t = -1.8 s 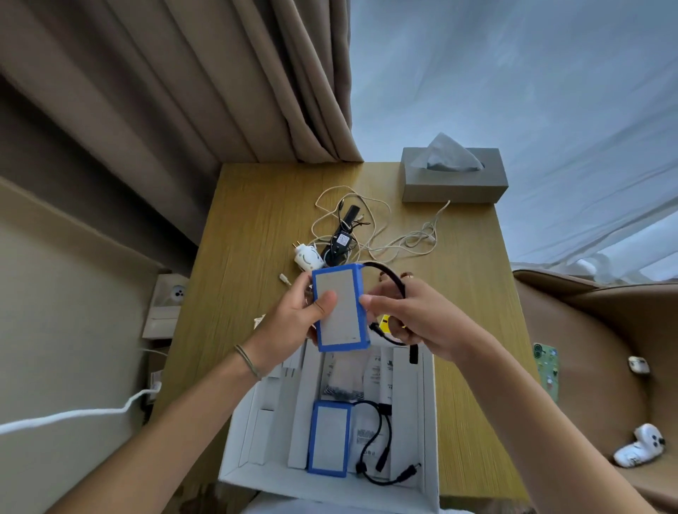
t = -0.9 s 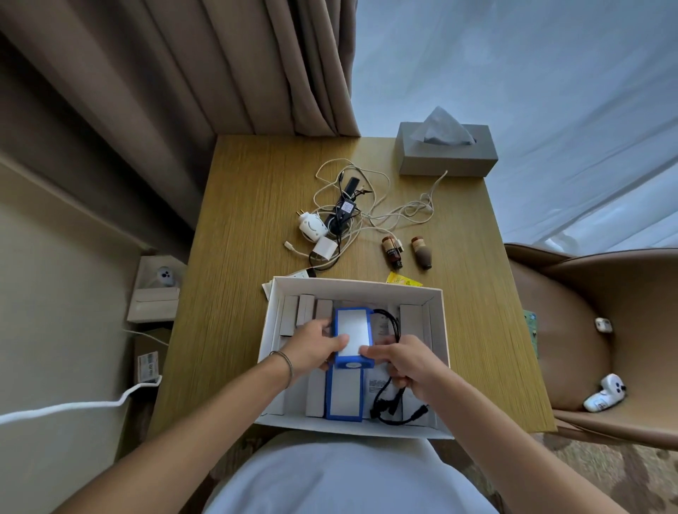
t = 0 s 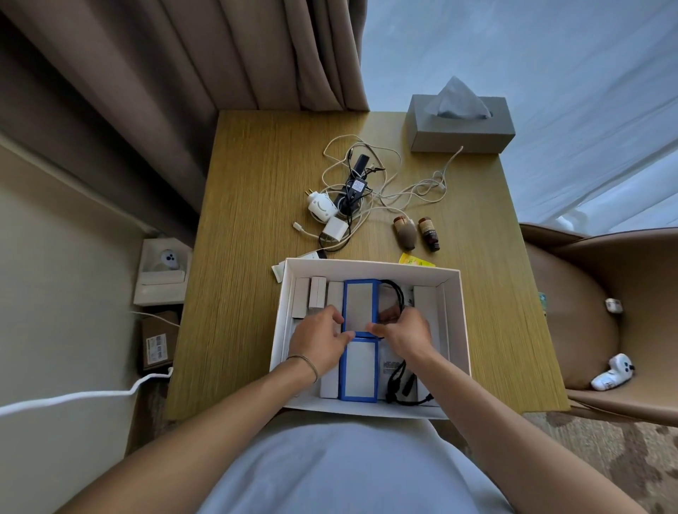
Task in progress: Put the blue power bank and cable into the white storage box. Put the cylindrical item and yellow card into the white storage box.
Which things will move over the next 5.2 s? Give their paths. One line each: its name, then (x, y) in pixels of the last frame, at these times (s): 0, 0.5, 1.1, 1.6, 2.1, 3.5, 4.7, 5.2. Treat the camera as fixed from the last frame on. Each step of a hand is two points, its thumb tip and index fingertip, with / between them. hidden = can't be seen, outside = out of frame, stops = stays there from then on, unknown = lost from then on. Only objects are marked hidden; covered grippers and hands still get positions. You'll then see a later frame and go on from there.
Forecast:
small brown bottle: (405, 232) (405, 232) (405, 232) (405, 232) (410, 228) (401, 242) (379, 301) (392, 353)
small brown bottle: (428, 233) (428, 233) (428, 233) (428, 233) (431, 229) (443, 240) (390, 293) (391, 303)
left hand: (352, 331)/(342, 318) (368, 352)/(375, 300) (374, 352)/(377, 302) (389, 281)/(401, 262) (405, 238)/(408, 225) (416, 227)/(399, 220) (386, 288)/(384, 281) (397, 347)/(393, 338)
right hand: (364, 323)/(378, 320) (397, 327)/(410, 346) (402, 350)/(410, 350) (428, 261)/(428, 272) (442, 228)/(441, 219) (449, 232)/(452, 214) (385, 306)/(391, 300) (421, 301)/(414, 284)

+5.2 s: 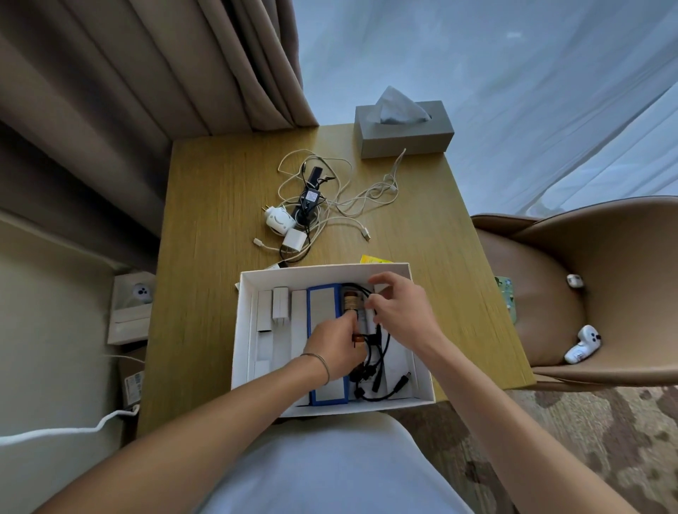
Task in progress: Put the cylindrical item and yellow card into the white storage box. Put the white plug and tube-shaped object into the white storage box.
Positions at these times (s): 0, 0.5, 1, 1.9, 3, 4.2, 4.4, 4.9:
yellow packet: (375, 260) (375, 260) (375, 264) (396, 228) (368, 312) stops
small square white charger: (295, 241) (295, 241) (295, 241) (295, 241) (295, 241) (301, 240) (282, 230) (235, 231)
left hand: (361, 344)/(356, 337) (360, 286)/(357, 289) (332, 239)/(325, 262) (331, 240)/(324, 263) (331, 244)/(325, 266) (300, 246)/(296, 229) (288, 238)/(278, 223) (242, 236)/(234, 220)
right hand: (374, 296)/(367, 281) (398, 241)/(386, 239) (381, 273)/(386, 257) (402, 233)/(395, 243) (386, 327)/(383, 328) (333, 220)/(329, 227) (314, 209)/(308, 214) (274, 222)/(276, 206)

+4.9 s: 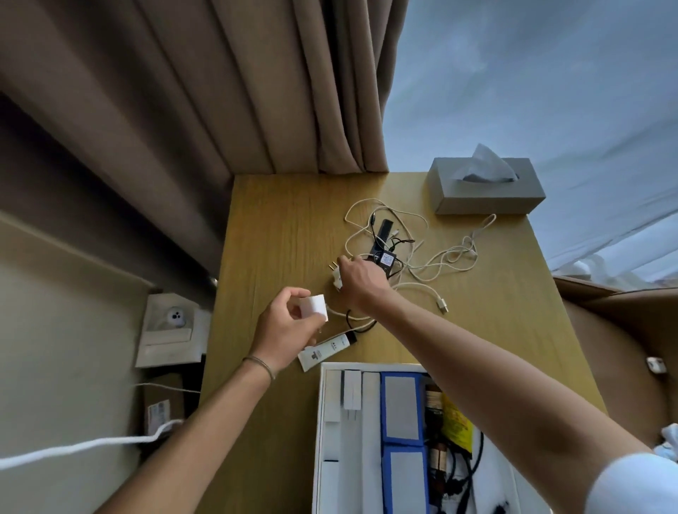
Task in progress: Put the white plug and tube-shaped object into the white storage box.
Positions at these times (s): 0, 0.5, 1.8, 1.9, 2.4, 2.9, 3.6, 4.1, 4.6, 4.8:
small square white charger: (312, 307) (309, 332) hidden hidden hidden (349, 434) stops
rounded white plug: (338, 276) (331, 265) (436, 398) (435, 403) (412, 432) (364, 481) (350, 488) stops
left hand: (322, 316)/(313, 295) (320, 342)/(314, 318) (354, 450)/(359, 433) (351, 450)/(356, 432) (346, 432)/(356, 408) (322, 404)/(326, 356) (320, 392)/(316, 361) (297, 360)/(307, 341) (325, 352)/(321, 340) (317, 342)/(320, 340)
right hand: (344, 287)/(347, 268) (325, 268)/(335, 252) (438, 411)/(434, 375) (436, 417)/(431, 381) (419, 459)/(409, 420) (367, 504)/(366, 461) (347, 501)/(362, 474) (380, 376)/(368, 372) (393, 341)/(383, 338) (393, 333)/(384, 331)

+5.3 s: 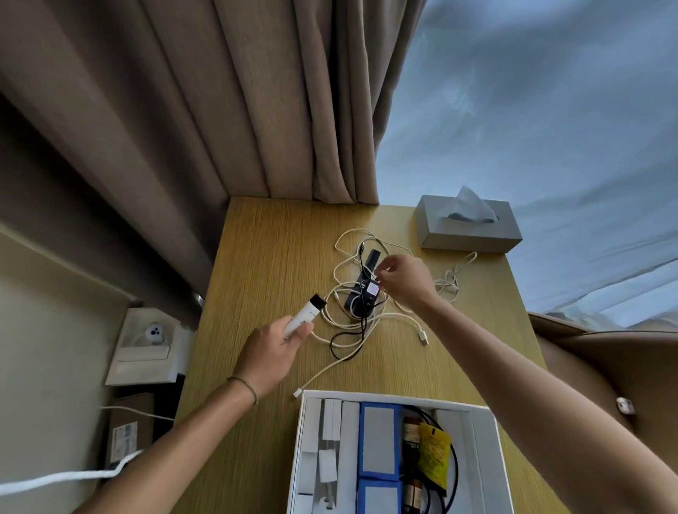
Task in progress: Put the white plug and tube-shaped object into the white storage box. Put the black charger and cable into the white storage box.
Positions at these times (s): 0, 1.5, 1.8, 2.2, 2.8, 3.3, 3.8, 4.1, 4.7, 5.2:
yellow packet: (434, 454) (434, 454) (434, 454) (434, 454) (434, 454) (434, 444) (433, 435) (439, 439) (442, 457) (442, 457)
white tube with black cap: (302, 318) (322, 296) (335, 294) (360, 320) (376, 433) (400, 469) (411, 492) (414, 490) (415, 506) (415, 506)
black comb: (370, 265) (371, 257) (397, 242) (424, 284) (440, 456) (431, 493) (425, 459) stops
black charger with cable: (366, 297) (366, 297) (366, 297) (366, 297) (366, 297) (366, 297) (366, 297) (366, 297) (366, 297) (388, 310)
left hand: (311, 323)/(298, 344) (330, 302)/(332, 305) (346, 299)/(347, 304) (375, 322)/(371, 341) (393, 442)/(374, 374) (426, 481)/(410, 425) (435, 504)/(428, 452) outside/(434, 476) (429, 415)/(437, 395) (395, 326)/(394, 306)
right hand: (383, 272)/(375, 275) (375, 240)/(380, 247) (404, 232)/(410, 237) (435, 271)/(441, 273) (447, 446)/(450, 394) (444, 469)/(436, 440) (448, 445)/(450, 439) (453, 444)/(450, 432) (464, 382)/(454, 379) (464, 328)/(452, 326)

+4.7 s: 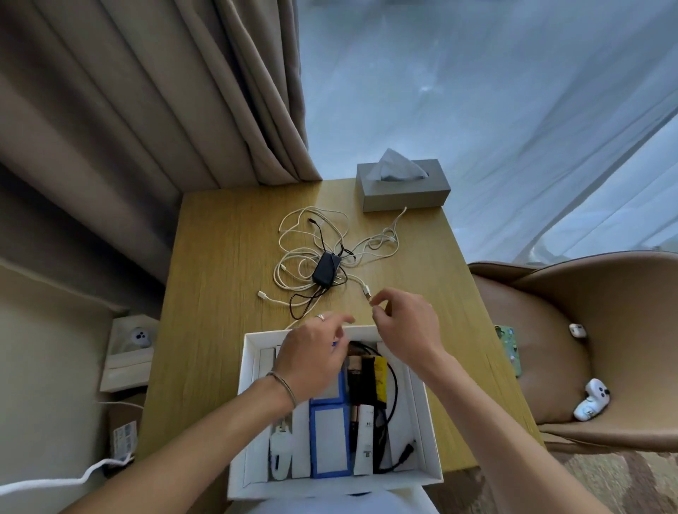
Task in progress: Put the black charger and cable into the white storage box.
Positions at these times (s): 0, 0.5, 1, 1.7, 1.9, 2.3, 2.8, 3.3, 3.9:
black charger with cable: (326, 269) (329, 267) (327, 268) (334, 276) (324, 289) (284, 302) (291, 312) (281, 263) (257, 258)
left hand: (346, 332)/(354, 316) (329, 275)/(328, 258) (336, 269)/(323, 256) (339, 268)/(335, 260) (327, 281)/(323, 267) (279, 296)/(281, 285) (249, 314)/(282, 306) (243, 255)/(277, 255) (247, 262)/(242, 249)
right hand: (376, 302)/(370, 303) (380, 262)/(371, 263) (393, 272)/(385, 274) (349, 272)/(344, 263) (337, 288)/(341, 280) (326, 258)/(326, 270) (337, 268)/(333, 285) (319, 264)/(300, 244) (249, 314)/(275, 347)

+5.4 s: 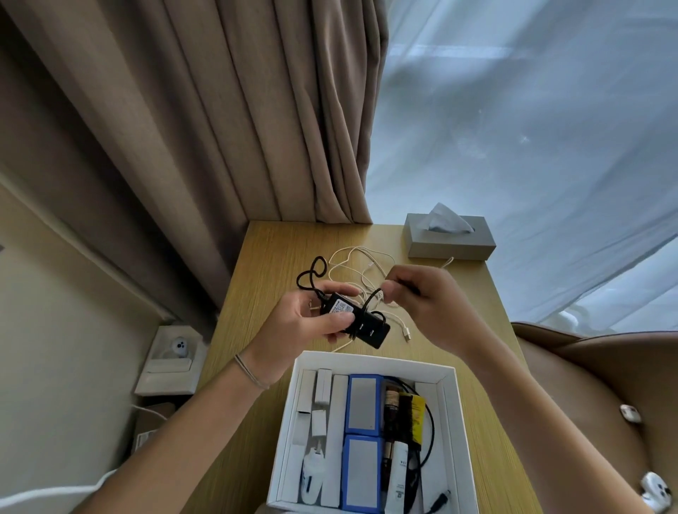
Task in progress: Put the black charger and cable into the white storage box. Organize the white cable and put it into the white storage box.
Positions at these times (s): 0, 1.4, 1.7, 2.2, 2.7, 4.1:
black charger with cable: (356, 321) (364, 349) (373, 349) (412, 413) (415, 463) (427, 441)
left hand: (350, 317)/(356, 296) (355, 343)/(365, 340) (357, 341)/(373, 343) (319, 370)/(326, 373) (316, 374)/(323, 374) (364, 324)/(370, 325)
right hand: (380, 284)/(386, 302) (393, 360)/(376, 338) (385, 361)/(384, 338) (416, 397)/(426, 409) (424, 434)/(432, 434) (407, 327)/(413, 330)

